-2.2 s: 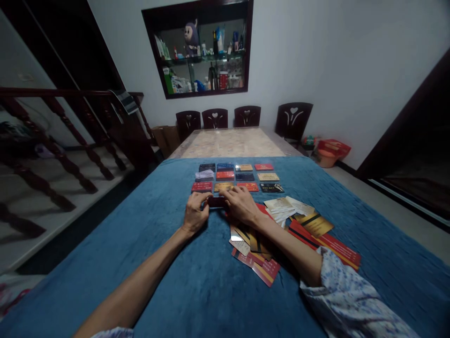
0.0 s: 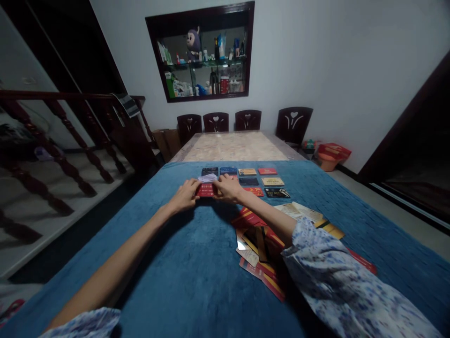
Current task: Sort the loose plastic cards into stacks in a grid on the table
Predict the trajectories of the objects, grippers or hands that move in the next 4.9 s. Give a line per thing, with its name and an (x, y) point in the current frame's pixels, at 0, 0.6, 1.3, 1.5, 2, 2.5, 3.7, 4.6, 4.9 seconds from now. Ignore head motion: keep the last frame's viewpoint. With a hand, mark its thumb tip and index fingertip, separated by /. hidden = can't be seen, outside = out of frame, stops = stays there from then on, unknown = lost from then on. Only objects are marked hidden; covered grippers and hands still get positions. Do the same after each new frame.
left hand: (197, 197)/(204, 186) (196, 196)/(203, 191) (196, 198)/(203, 192) (196, 198)/(203, 192) (196, 198)/(202, 191) (196, 198)/(198, 189) (250, 208)/(254, 210) (283, 218)/(275, 218) (281, 218)/(275, 219)
right hand: (214, 197)/(214, 187) (213, 197)/(214, 191) (215, 199)/(215, 193) (215, 199)/(216, 195) (214, 200)/(214, 194) (225, 188)/(223, 185) (287, 200)/(283, 203) (298, 216)/(286, 208) (298, 216)/(285, 209)

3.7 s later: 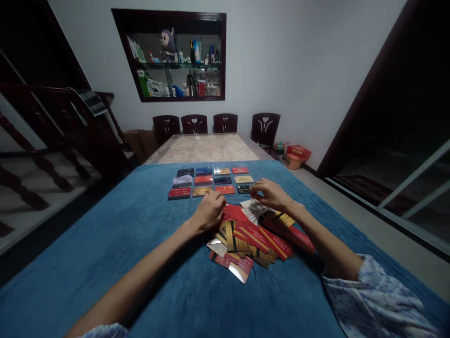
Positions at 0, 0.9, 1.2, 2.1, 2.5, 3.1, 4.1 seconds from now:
black card with gold markings: hidden (262, 200) (263, 201) (250, 196) (248, 194) (248, 190) (252, 183)
left hand: (222, 206)/(225, 208) (251, 213)/(245, 213) (249, 212)/(244, 214) (239, 197)/(242, 202) (236, 197)/(242, 193) (232, 194)/(239, 188) (240, 192)/(243, 181)
right hand: (254, 196)/(251, 199) (264, 210)/(255, 203) (264, 210)/(254, 204) (257, 195)/(251, 195) (256, 195)/(251, 190) (257, 197)/(250, 185) (258, 191)/(253, 180)

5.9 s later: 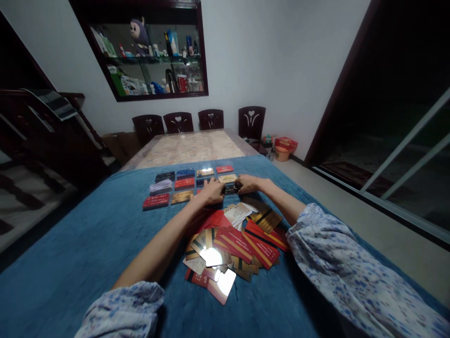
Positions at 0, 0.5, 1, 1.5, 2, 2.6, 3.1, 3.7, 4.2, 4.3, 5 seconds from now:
red card with gold lettering: hidden hidden hidden (199, 221) (197, 220) (197, 222) (195, 222) (196, 214) (196, 214) (196, 214) (195, 209)
left hand: (222, 196)/(224, 191) (216, 193)/(220, 194) (206, 205)/(208, 207) (193, 224)/(198, 225) (190, 225)/(197, 222) (188, 223)/(198, 221) (184, 223)/(193, 224) (182, 217)/(189, 216) (182, 218)/(189, 215) (181, 218)/(188, 215) (180, 216)/(185, 209)
right hand: (239, 193)/(236, 189) (239, 187)/(236, 185) (226, 191)/(222, 194) (210, 214)/(203, 216) (213, 224)/(203, 224) (206, 227)/(201, 221) (202, 221)/(201, 220) (208, 210)/(202, 208) (209, 213)/(207, 215) (209, 212)/(207, 213) (195, 204)/(190, 201)

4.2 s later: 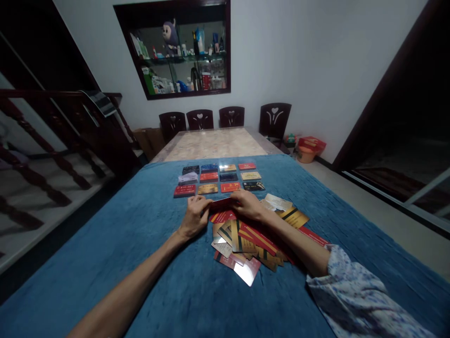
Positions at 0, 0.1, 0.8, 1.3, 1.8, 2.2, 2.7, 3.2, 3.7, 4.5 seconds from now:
red card with gold lettering: (221, 204) (221, 204) (221, 198) (217, 202) (216, 202) (217, 202) (217, 201) (215, 201) (206, 197) (184, 188)
left hand: (208, 206)/(214, 204) (208, 206)/(214, 204) (208, 203)/(212, 198) (208, 205)/(212, 202) (205, 207)/(213, 198) (204, 207)/(211, 200) (205, 207)/(211, 196) (207, 209)/(210, 192) (199, 205)/(203, 191) (178, 195)/(184, 186)
right hand: (233, 204)/(230, 206) (232, 203)/(230, 205) (222, 194)/(216, 191) (218, 201)/(214, 199) (226, 201)/(220, 195) (228, 204)/(221, 196) (227, 206)/(220, 193) (225, 207)/(222, 192) (217, 206)/(216, 191) (196, 196)/(197, 188)

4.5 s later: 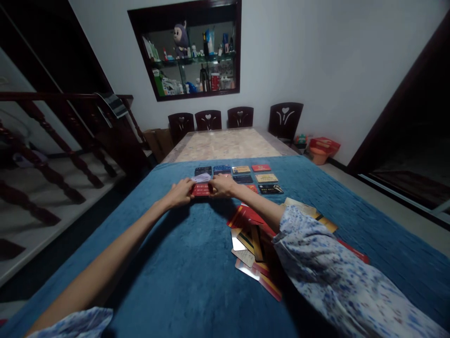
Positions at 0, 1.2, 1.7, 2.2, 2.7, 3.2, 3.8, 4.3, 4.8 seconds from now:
red card with gold emblem: hidden hidden hidden hidden hidden hidden (252, 210) (254, 207) (257, 198)
left hand: (192, 196)/(197, 187) (189, 199)/(196, 193) (190, 199)/(196, 194) (188, 198)/(192, 190) (202, 198)/(204, 201) (225, 204)/(229, 207) (245, 210)/(245, 211) (246, 209)/(247, 211) (249, 209)/(250, 207)

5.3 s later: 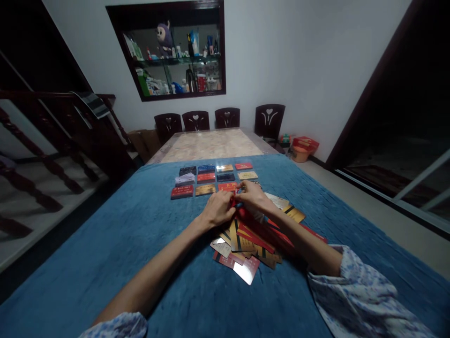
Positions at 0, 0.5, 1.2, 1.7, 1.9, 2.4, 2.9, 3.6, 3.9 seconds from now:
red card with gold emblem: (235, 200) (231, 195) (231, 195) (230, 195) (229, 195) (229, 191) (236, 186) (244, 174) (245, 167)
left hand: (233, 207)/(234, 204) (220, 198)/(224, 199) (218, 198)/(225, 194) (218, 200)/(225, 196) (218, 200)/(225, 195) (218, 196)/(222, 189) (225, 196)/(229, 184) (236, 183)/(238, 172) (238, 173)/(239, 167)
right hand: (236, 197)/(237, 189) (242, 195)/(237, 190) (246, 193)/(241, 192) (244, 192)/(240, 189) (244, 194)/(240, 189) (243, 193)/(235, 182) (246, 188)/(241, 179) (252, 180)/(246, 168) (251, 172)/(251, 168)

